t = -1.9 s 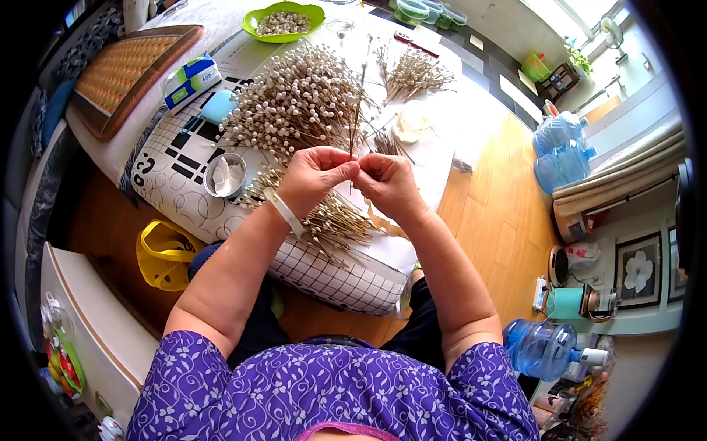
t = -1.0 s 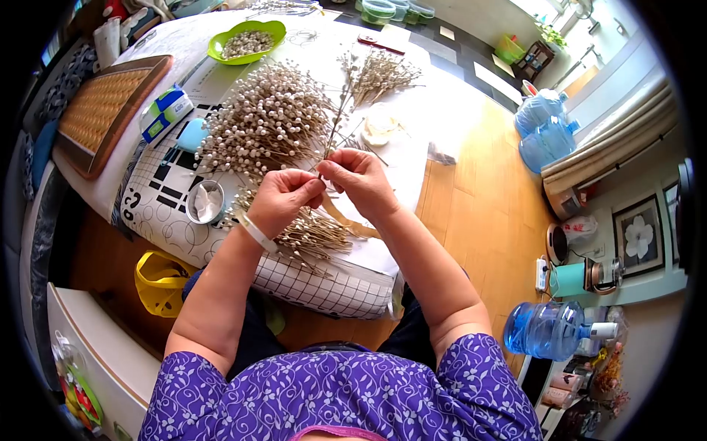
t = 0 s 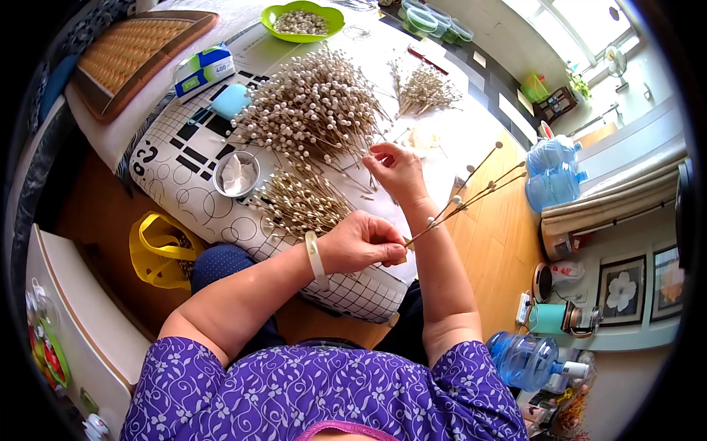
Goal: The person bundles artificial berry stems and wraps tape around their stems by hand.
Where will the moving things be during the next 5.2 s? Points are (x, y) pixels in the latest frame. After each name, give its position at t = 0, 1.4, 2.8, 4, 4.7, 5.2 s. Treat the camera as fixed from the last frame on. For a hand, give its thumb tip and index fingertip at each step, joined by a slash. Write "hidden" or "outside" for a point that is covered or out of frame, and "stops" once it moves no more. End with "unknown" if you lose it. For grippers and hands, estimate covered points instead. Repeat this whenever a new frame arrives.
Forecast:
bunch of white berry stems: (458, 206) (483, 333) (476, 314) (472, 317) (462, 299) (455, 239)
white berry sprig: hidden (405, 202) hidden (410, 192) (413, 187) (397, 165)
strip of tan floral tape: (395, 256) (393, 276) hidden hidden hidden (394, 284)
left hand: (401, 254)/(403, 254) (415, 349)/(413, 349) (410, 334)/(408, 334) (408, 334)/(406, 334) (400, 306)/(402, 301) (391, 253)/(393, 253)
right hand: (369, 157)/(374, 153) (418, 222)/(421, 221) (357, 218)/(366, 216) (418, 225)/(418, 230) (412, 222)/(417, 228) (391, 222)/(394, 224)

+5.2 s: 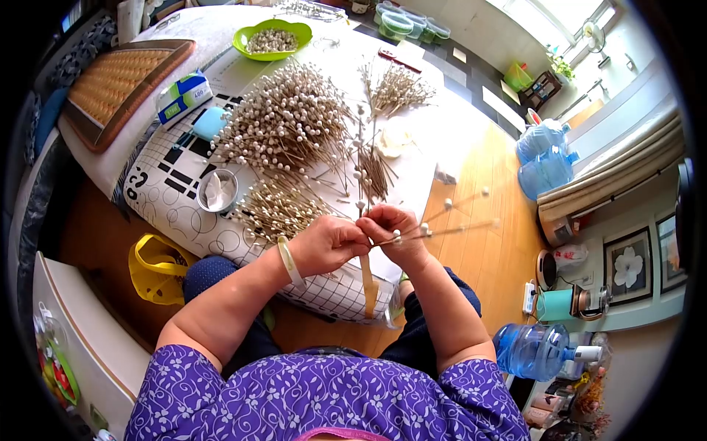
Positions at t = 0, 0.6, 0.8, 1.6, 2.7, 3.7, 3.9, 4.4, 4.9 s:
bunch of white berry stems: (425, 230) (422, 244) (421, 244) (423, 253) (424, 260) (429, 241) (427, 240) (425, 229) (416, 199)
white berry sprig: (360, 165) (362, 165) (365, 165) (383, 185) (394, 185) (374, 176) (379, 173) (401, 168) (392, 167)
left hand: (362, 251)/(363, 251) (357, 246)/(358, 244) (356, 248)/(356, 244) (360, 253)/(361, 251) (366, 256)/(364, 254) (359, 255)/(364, 253) (362, 254)/(365, 252) (365, 246)/(371, 241) (360, 237)/(363, 232)
right hand: (360, 221)/(363, 223) (363, 222)/(362, 224) (360, 220)/(360, 222) (400, 184)/(392, 184) (400, 180)/(391, 178) (369, 225)/(365, 215) (366, 223)/(369, 221) (378, 203)/(384, 204) (369, 205)/(374, 209)

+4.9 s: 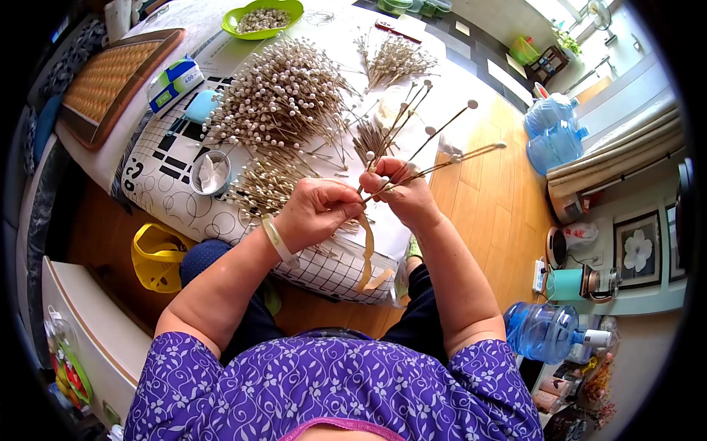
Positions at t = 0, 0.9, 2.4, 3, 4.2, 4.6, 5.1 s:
bunch of white berry stems: (415, 169) (383, 136) (354, 106) (336, 103) (342, 107) (343, 107) (348, 106)
strip of tan floral tape: (368, 254) (365, 231) (356, 207) (346, 206) (355, 209) stops
thin glue applicator stick: hidden hidden (412, 113) (352, 166) (350, 167) (352, 170) (417, 110)
left hand: (356, 212)/(359, 206) (349, 185)/(354, 188) (325, 168)/(328, 162) (320, 164)/(323, 158) (326, 167)/(335, 157) stops
right hand: (365, 176)/(370, 181) (357, 180)/(360, 185) (419, 120)/(422, 119) (369, 170)/(369, 167) (370, 176)/(371, 176) (374, 175)/(372, 175) (426, 115)/(429, 119)

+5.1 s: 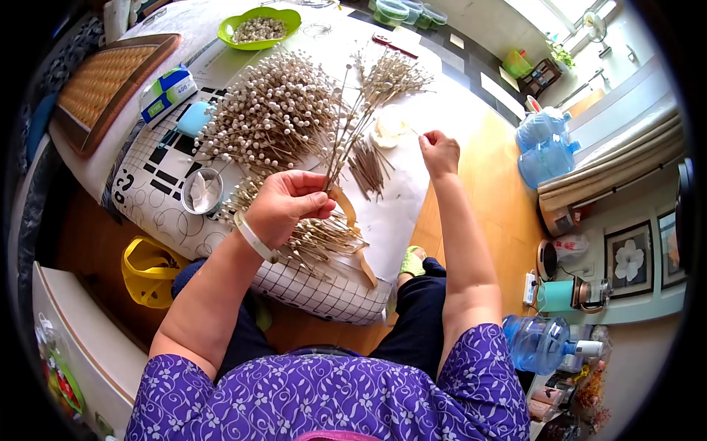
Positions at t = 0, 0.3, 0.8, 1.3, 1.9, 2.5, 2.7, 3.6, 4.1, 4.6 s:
bunch of white berry stems: (347, 130) (339, 128) (354, 134) (379, 151) (375, 149) (377, 152) (377, 152) (379, 151) (381, 154) (389, 157)
strip of tan floral tape: (356, 235) (346, 233) (345, 245) (349, 242) stops
thin glue applicator stick: (413, 130) (387, 137) hidden hidden hidden hidden hidden hidden hidden hidden
left hand: (324, 195)/(330, 183) (319, 193)/(326, 179) (324, 196)/(329, 180) (336, 208)/(343, 195) (334, 205)/(343, 192) (337, 204)/(344, 194) (336, 205)/(344, 194) (335, 203)/(342, 193) (332, 206)/(342, 197) (334, 207)/(345, 199)
right hand: (422, 135)/(425, 138) (400, 139)/(396, 139) (344, 208)/(346, 215) (369, 171)/(365, 176) (364, 167)/(362, 166) (362, 171)/(361, 174) (361, 171)/(360, 176) (360, 176)/(361, 177) (359, 179)/(359, 179) (351, 180)/(353, 181)

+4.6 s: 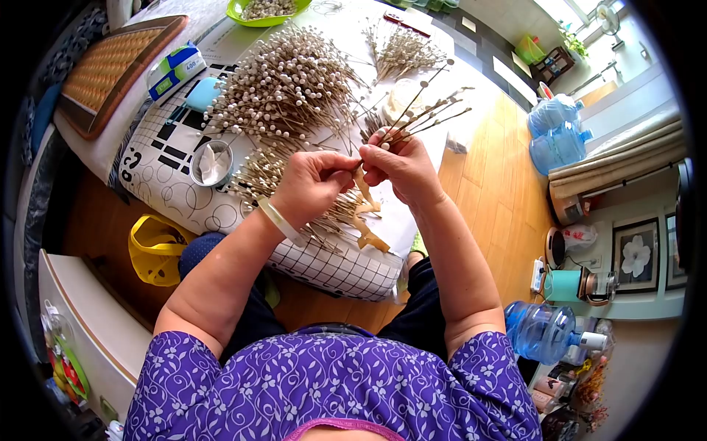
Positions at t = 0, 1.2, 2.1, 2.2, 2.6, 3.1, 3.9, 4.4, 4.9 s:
bunch of white berry stems: (404, 126) (412, 129) (408, 128) (406, 129) (395, 128) (398, 122) (388, 114) (383, 113) (392, 117)
left hand: (348, 175)/(359, 167) (337, 167)/(345, 158) (338, 164)/(347, 157) (339, 164)/(346, 159) (331, 158)/(341, 149) (331, 148)/(342, 137) (339, 160)/(340, 171) (339, 161)/(343, 170) (343, 163)/(344, 163)
right hand: (365, 147)/(368, 149) (371, 138)/(374, 143) (366, 142)/(368, 145) (365, 142)/(367, 144) (350, 156)/(344, 147) (352, 150)/(347, 149) (351, 157)/(348, 166) (354, 163)/(348, 162) (356, 154)/(354, 161)

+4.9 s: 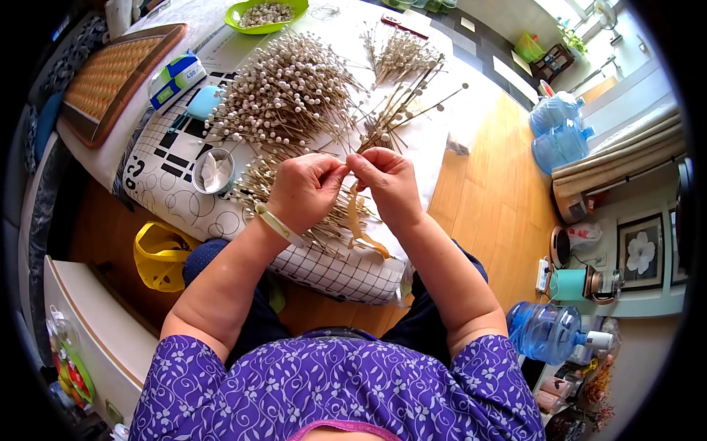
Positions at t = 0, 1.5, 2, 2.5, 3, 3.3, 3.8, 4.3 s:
bunch of white berry stems: (389, 121) (388, 122) (384, 119) (366, 115) (359, 116) (345, 116) (340, 113) (342, 104)
strip of tan floral tape: (353, 218) (358, 219) (359, 221) (361, 221) stops
left hand: (342, 169)/(342, 169) (350, 179)/(353, 185) (351, 180)/(352, 183) (350, 177)/(351, 183) (352, 176)/(354, 175) (346, 170)/(350, 168) (346, 166)/(347, 166) (347, 163)/(339, 165)
right hand: (354, 159)/(352, 167) (360, 164)/(357, 173) (359, 169)/(357, 171) (357, 172)/(354, 172) (353, 177)/(354, 180) (346, 181)/(351, 181) (342, 181)/(348, 178) (342, 177)/(347, 175)

